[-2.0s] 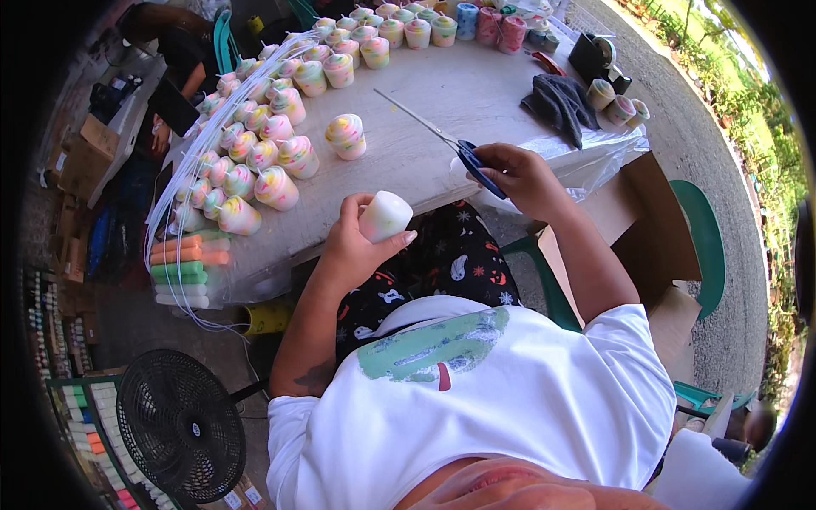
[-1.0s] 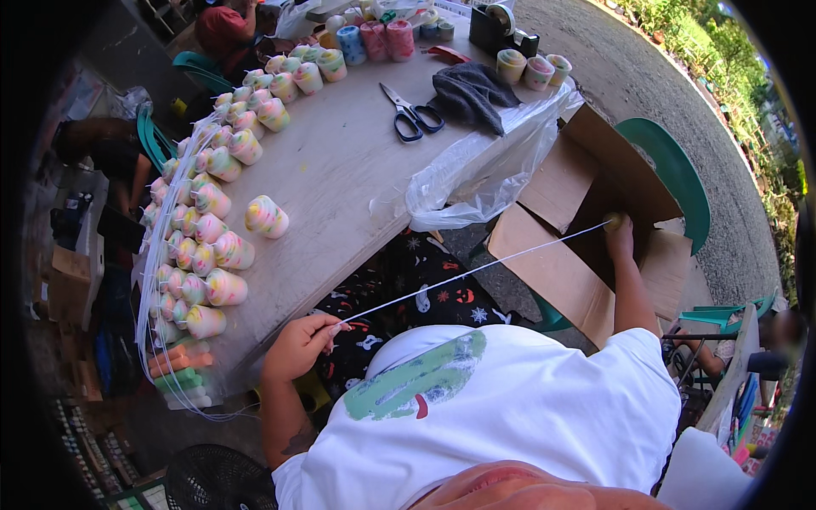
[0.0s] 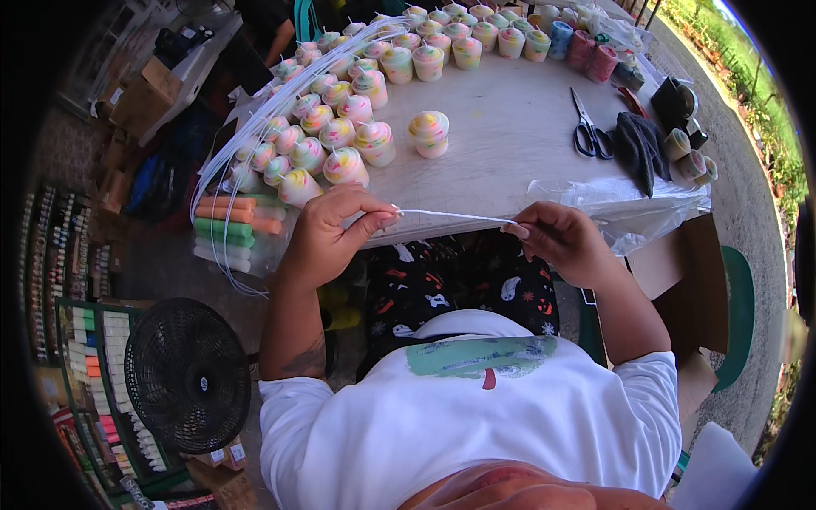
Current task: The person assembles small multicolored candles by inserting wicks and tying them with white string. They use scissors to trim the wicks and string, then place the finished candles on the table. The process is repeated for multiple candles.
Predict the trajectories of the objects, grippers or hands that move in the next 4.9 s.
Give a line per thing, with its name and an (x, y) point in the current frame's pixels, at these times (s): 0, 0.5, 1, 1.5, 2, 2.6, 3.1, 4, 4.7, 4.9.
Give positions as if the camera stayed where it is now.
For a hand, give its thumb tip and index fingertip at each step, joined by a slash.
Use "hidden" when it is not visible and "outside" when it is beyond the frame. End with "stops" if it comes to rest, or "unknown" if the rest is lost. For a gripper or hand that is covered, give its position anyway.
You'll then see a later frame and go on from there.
yellow and pink swirl candle: (430, 133) (430, 133) (430, 126) (446, 184) (442, 167) (433, 149) stops
green swirl candle: (676, 144) (676, 144) (676, 144) (676, 144) (676, 144) (676, 144) (668, 146) (420, 217) (395, 187) (395, 187)
white wick string: (454, 215) (481, 223) (506, 185) (490, 209) (517, 191) (668, 243) (668, 240) (490, 204) (480, 230) (480, 259)
left hand: (386, 221)/(388, 213) (436, 189)/(439, 198) (450, 131)/(411, 107) (401, 161)/(446, 165) (447, 172)/(428, 149) (466, 186)/(464, 151) (491, 196)/(495, 166) (447, 228)/(415, 180) (458, 237)/(457, 222) (451, 260)/(452, 253)
right hand: (514, 230)/(508, 235) (520, 246)/(516, 240) (531, 211)/(526, 206) (516, 228)/(515, 215) (551, 208)/(553, 197) (677, 144)/(684, 140) (655, 155)/(669, 145) (500, 227)/(489, 201) (507, 234)/(508, 228) (508, 254)/(510, 249)

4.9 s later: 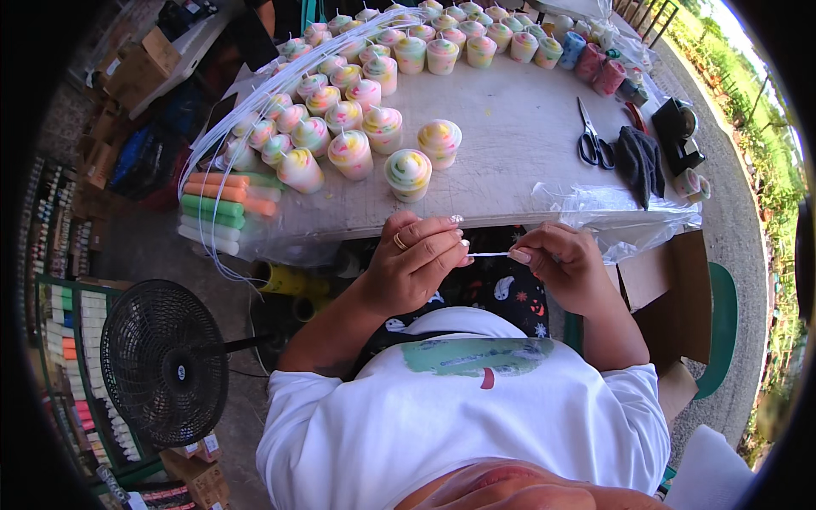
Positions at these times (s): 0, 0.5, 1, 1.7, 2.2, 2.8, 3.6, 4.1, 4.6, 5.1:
green swirl candle: (408, 175) (426, 178) (445, 195) (461, 201) (472, 216) (504, 217) (620, 239) (600, 238) (564, 181) (568, 182)
white wick string: (490, 255) (500, 214) (494, 219) (498, 223) (511, 223) (501, 198) (623, 232) (617, 218) (575, 156) (572, 147)
left hand: (459, 255)/(462, 247) (435, 196)/(414, 150) (443, 206)/(441, 163) (454, 215)/(463, 172) (462, 243)/(483, 184) (511, 252)/(496, 172) (609, 268)/(618, 216) (591, 261)/(604, 215) (570, 179)/(558, 144) (575, 136)/(565, 132)
right hand: (517, 252)/(519, 248) (529, 235)/(532, 228) (527, 241)/(529, 234) (516, 243)/(524, 232) (527, 237)/(528, 226) (527, 246)/(526, 204) (640, 233)/(631, 227) (631, 220)/(620, 208) (582, 152)/(577, 148) (578, 147)/(575, 140)

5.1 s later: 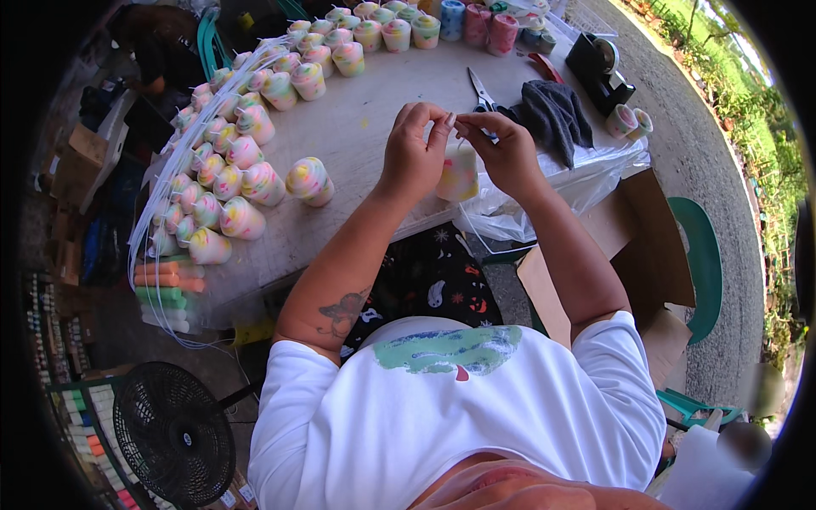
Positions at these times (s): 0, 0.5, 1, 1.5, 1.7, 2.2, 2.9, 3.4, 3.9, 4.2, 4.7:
green swirl candle: (456, 173) (474, 182) (512, 218) (487, 317) (486, 326) (489, 326) (470, 312) stops
white wick string: (455, 131) (505, 147) (545, 170) (512, 291) (500, 292) (527, 308) (509, 294) (506, 287) (502, 287) (503, 284) (511, 289)
left hand: (452, 119)/(442, 118) (496, 156)/(495, 154) (536, 216)/(530, 196) (515, 299)/(511, 303) (500, 309)/(499, 311) (523, 305)/(523, 311) (504, 287)/(512, 283) (503, 278)/(502, 280) (503, 277)/(499, 278) (500, 276)/(496, 277) (502, 285)/(499, 291)
right hand: (462, 129)/(458, 122) (516, 147)/(511, 141) (571, 150)/(566, 143) (525, 291)/(523, 286) (507, 297)/(505, 290) (538, 303)/(537, 299) (516, 291)/(515, 288) (514, 287)/(512, 284) (510, 287)/(510, 284) (510, 286)/(512, 277) (524, 290)/(522, 285)

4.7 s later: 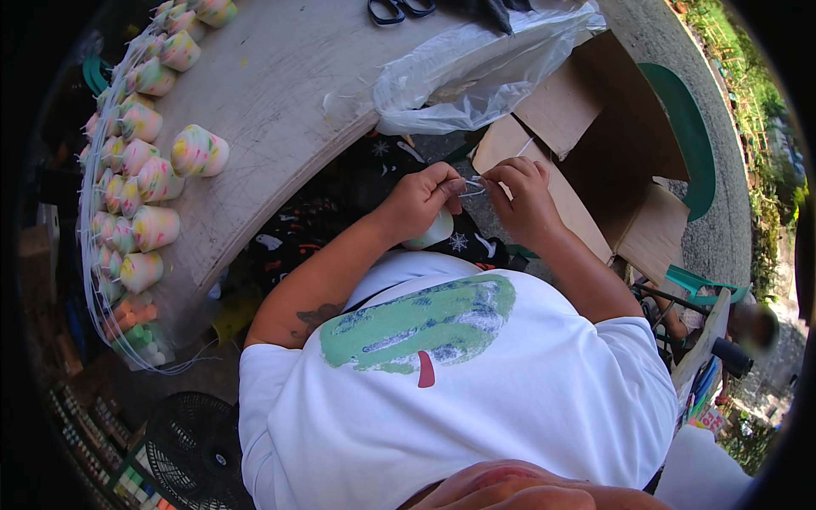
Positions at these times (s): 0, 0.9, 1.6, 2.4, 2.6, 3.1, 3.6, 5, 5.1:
left hand: (460, 186)/(459, 193) (453, 181)/(469, 173) (455, 180)/(455, 196) (459, 181)/(443, 187) (461, 182)/(444, 187) (454, 177)/(447, 189) (454, 178)/(451, 189) stops
right hand: (488, 185)/(485, 181) (469, 189)/(458, 192) (467, 194)/(458, 197) (472, 195)/(457, 192) (469, 198)/(457, 193) (470, 193)/(467, 188) (471, 187)/(466, 187) (475, 165)/(469, 161) (478, 164)/(478, 162)

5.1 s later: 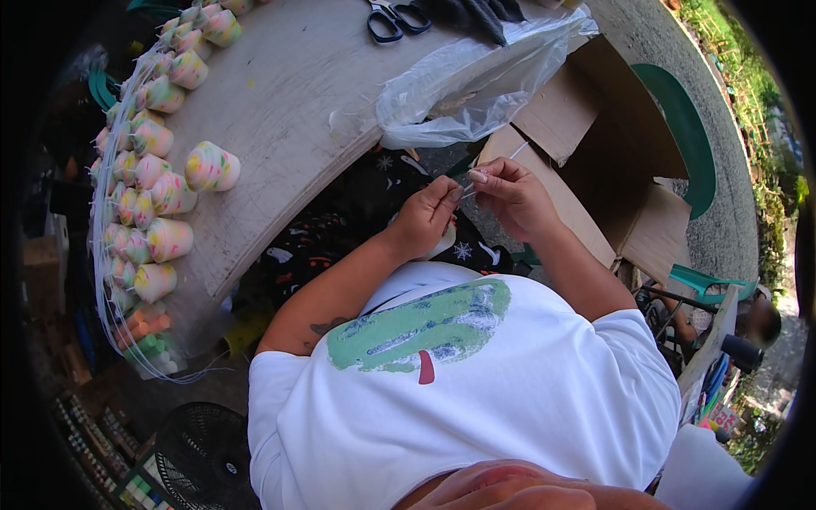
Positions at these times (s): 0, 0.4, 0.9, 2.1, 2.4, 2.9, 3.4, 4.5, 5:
right hand: (479, 175)/(479, 173) (480, 167)/(491, 171) (490, 158)/(480, 158) (459, 196)/(454, 193) (473, 189)/(467, 184) (473, 213)/(470, 216) (467, 198)/(461, 205) (463, 206)/(464, 199) (473, 205)/(461, 204)

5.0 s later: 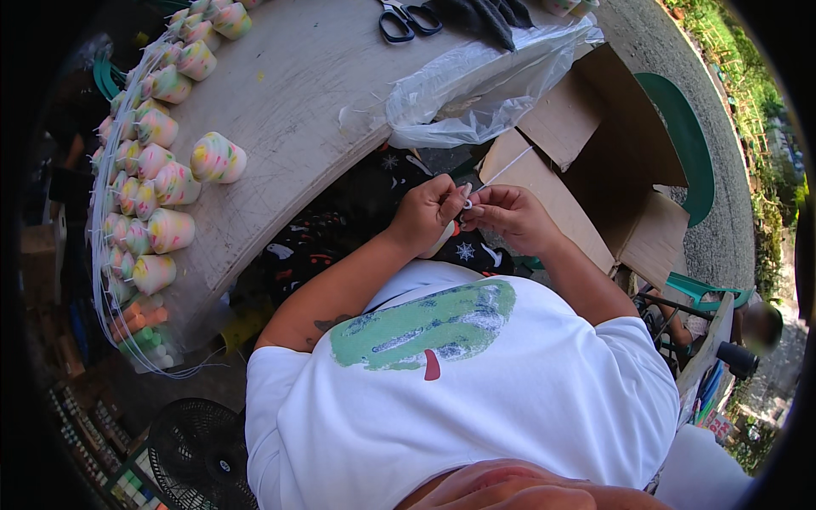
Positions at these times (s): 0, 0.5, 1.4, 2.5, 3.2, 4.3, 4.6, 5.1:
blue-handled scissors: (402, 14) (402, 14) (402, 14) (402, 14) (402, 14) (609, 134) (494, 101) (570, 103)
green swirl candle: (440, 238) (442, 238) (440, 239) (349, 156) (346, 138) (404, 150) (397, 146) (399, 158)
white wick string: (468, 204) (469, 202) (477, 194) (421, 190) (449, 192) (447, 196) (429, 194) (444, 194)
left hand: (465, 192)/(453, 206) (466, 191)/(451, 205) (467, 201)/(453, 209) (375, 171)/(296, 86) (392, 168)/(358, 110) (425, 168)/(397, 123) (426, 168)/(400, 123) (425, 175)/(399, 129)
right hand: (477, 206)/(466, 205) (473, 203)/(466, 204) (485, 206)/(483, 201) (451, 207)/(444, 182) (416, 37)/(404, 19) (474, 159)/(476, 81) (486, 151)/(485, 77) (505, 149)/(534, 67)

